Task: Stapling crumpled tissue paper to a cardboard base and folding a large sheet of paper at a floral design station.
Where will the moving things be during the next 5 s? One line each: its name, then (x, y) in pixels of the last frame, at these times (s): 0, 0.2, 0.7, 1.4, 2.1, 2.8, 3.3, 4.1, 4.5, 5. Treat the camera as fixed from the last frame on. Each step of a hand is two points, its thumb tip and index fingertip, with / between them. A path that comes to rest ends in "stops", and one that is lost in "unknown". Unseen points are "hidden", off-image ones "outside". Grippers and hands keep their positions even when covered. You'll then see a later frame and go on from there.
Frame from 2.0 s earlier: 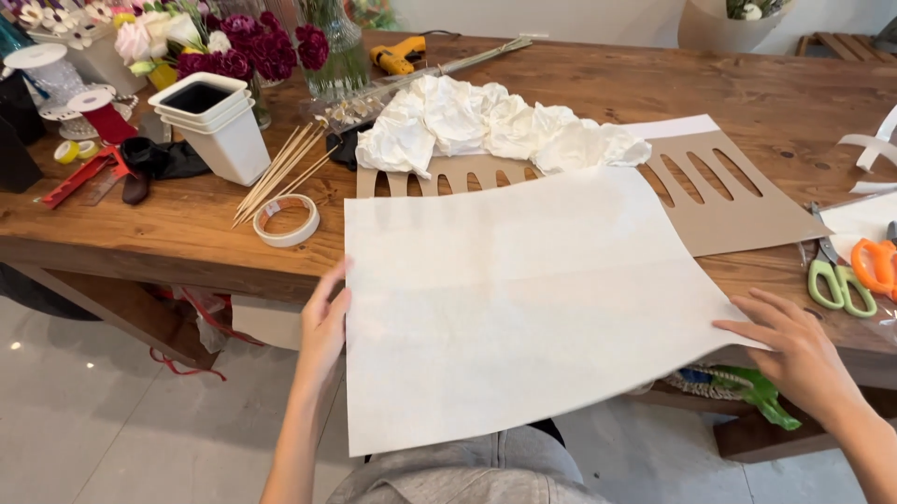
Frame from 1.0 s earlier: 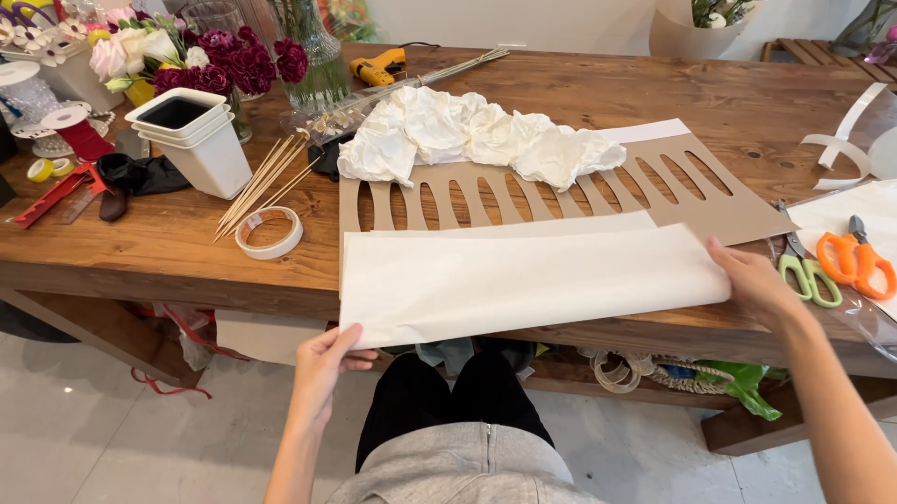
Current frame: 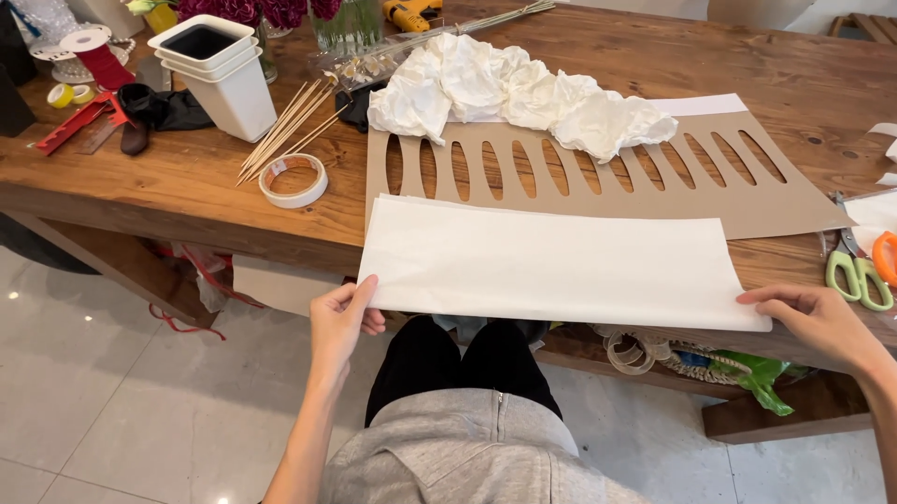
large white tissue paper sheet: (554, 265) (557, 265) (557, 263) (555, 255) (578, 253) (561, 293) (547, 286) (544, 322) stops
left hand: (374, 279)/(378, 312) (386, 291)/(390, 289) (389, 291)/(398, 290) (376, 280)/(386, 239) (376, 232)/(379, 230) (375, 251)/(374, 256) (372, 261)/(372, 267) (397, 338)/(400, 317) (400, 311)/(404, 298) (459, 343)/(427, 304)
right hand: (761, 302)/(739, 309) (768, 306)/(742, 309) (750, 343)/(733, 300) (758, 318)/(736, 300) (755, 199)/(750, 211) (742, 342)/(710, 307) (764, 322)/(708, 349) (695, 365)/(679, 347) (680, 373)/(671, 348) (635, 376)/(626, 354)

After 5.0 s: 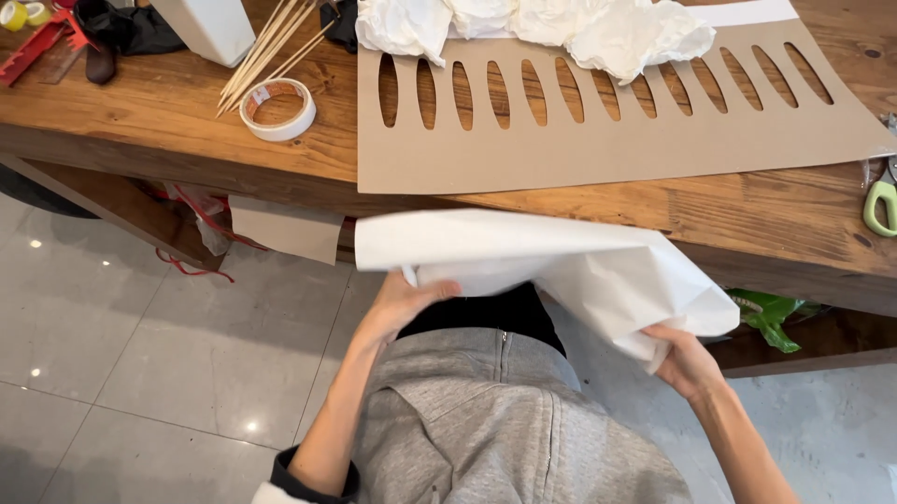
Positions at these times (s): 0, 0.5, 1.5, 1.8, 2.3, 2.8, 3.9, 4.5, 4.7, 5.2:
large white tissue paper sheet: (554, 262) (593, 219) (611, 196) (605, 197) (606, 202) (605, 218) (614, 219) (699, 222) (709, 239) (717, 253)
left hand: (463, 287)/(430, 246) (470, 196)/(465, 186) (529, 185)/(523, 185) (564, 195)/(543, 197) (598, 211)/(575, 217) (591, 232)/(595, 224) (594, 217)/(586, 222) (581, 212)/(588, 192) (565, 205)/(573, 193) (575, 207)/(581, 205)
right hand: (647, 319)/(639, 296) (704, 231)/(718, 226) (647, 217)/(643, 203) (639, 216)/(621, 207) (603, 215)/(610, 195) (592, 211)/(592, 198) (562, 254)/(560, 240) (640, 240)/(637, 249) (648, 251)/(638, 264) (656, 257)/(646, 273)

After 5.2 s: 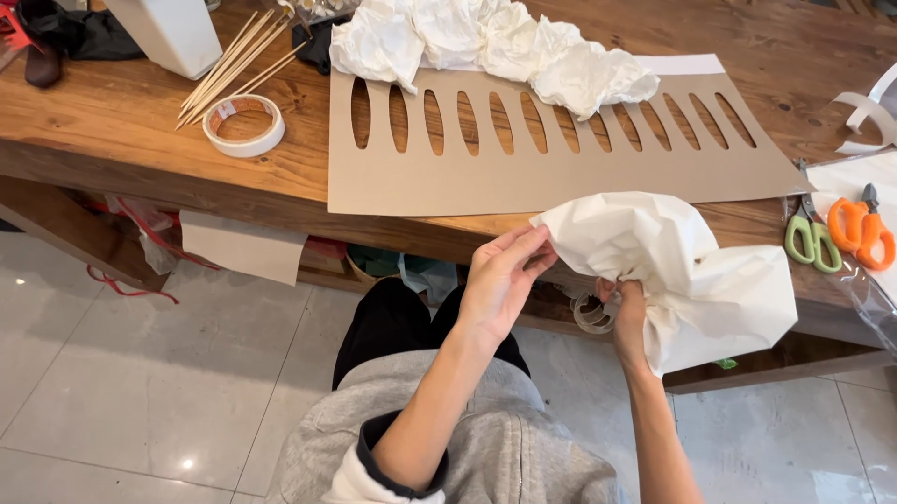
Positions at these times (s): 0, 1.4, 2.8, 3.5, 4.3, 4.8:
large white tissue paper sheet: (670, 276) (654, 285) (649, 284) (660, 287) (653, 277) (653, 286)
left hand: (544, 230)/(548, 229) (564, 223)/(598, 229) (596, 251)/(609, 248) (603, 256)/(618, 249) (621, 292)/(622, 247) (621, 279)/(630, 259)
right hand: (615, 279)/(606, 294) (629, 274)/(621, 291) (629, 271)/(627, 288) (638, 272)/(639, 288) (647, 258)/(650, 272) (646, 265)/(650, 279)

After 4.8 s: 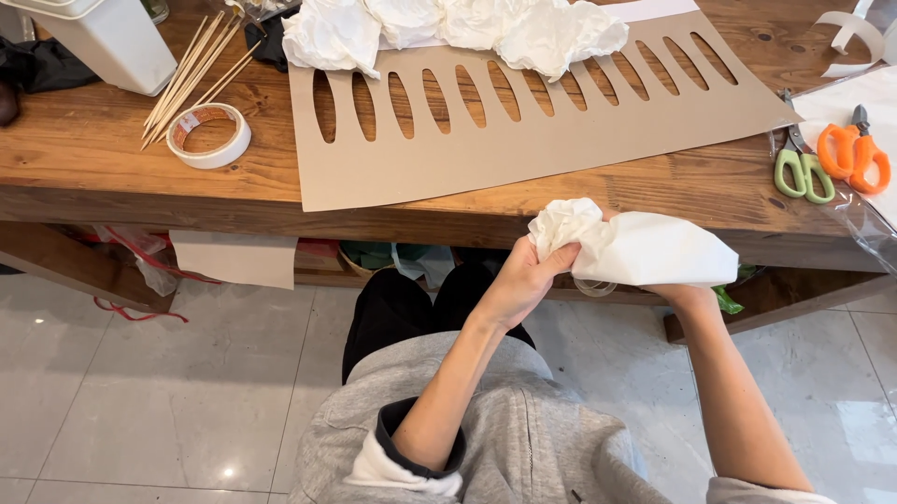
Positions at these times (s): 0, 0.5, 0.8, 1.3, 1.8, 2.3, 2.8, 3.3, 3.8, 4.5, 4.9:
large white tissue paper sheet: (631, 246) (603, 245) (641, 228) (627, 207) (536, 207) (539, 228) (550, 240) (542, 236) (532, 201) (539, 211) (540, 217)
left hand: (593, 245)/(600, 223) (568, 226)/(564, 250) (537, 215)/(542, 209) (593, 258)/(537, 194) (554, 228)/(526, 203) (536, 230)/(511, 194) (521, 247)/(502, 215) (491, 295)/(479, 265) (543, 231)/(527, 200) (548, 227)/(535, 198) (541, 231)/(534, 213)
right hand: (625, 226)/(631, 240) (584, 233)/(592, 247) (604, 231)/(612, 246) (581, 238)/(595, 261) (542, 272)/(554, 231) (649, 193)/(604, 200) (628, 177)/(571, 208) (603, 191)/(569, 225) (600, 179)/(556, 175) (571, 182)/(542, 202) (592, 149)/(564, 197)

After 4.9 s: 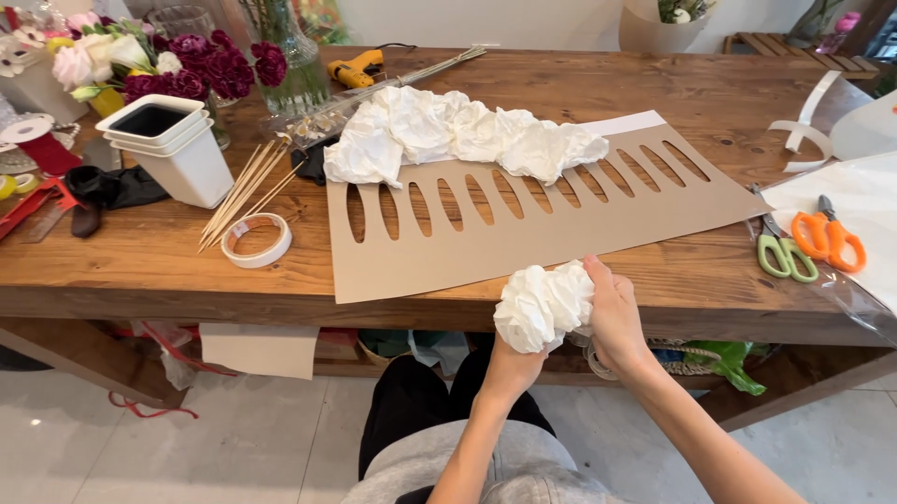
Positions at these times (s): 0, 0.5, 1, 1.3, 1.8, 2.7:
large white tissue paper sheet: (542, 304) (525, 289) (525, 281) (564, 287) (571, 281) (615, 193)
left hand: (546, 316)/(537, 300) (547, 301)/(532, 287) (521, 292)/(509, 279) (549, 312)/(536, 300) (493, 290)/(495, 288) (555, 210)/(553, 210)
right hand: (581, 246)/(561, 286) (599, 265)/(563, 263) (613, 292)/(604, 276) (563, 297)/(576, 314) (591, 288)/(626, 275) (598, 231)/(612, 216)

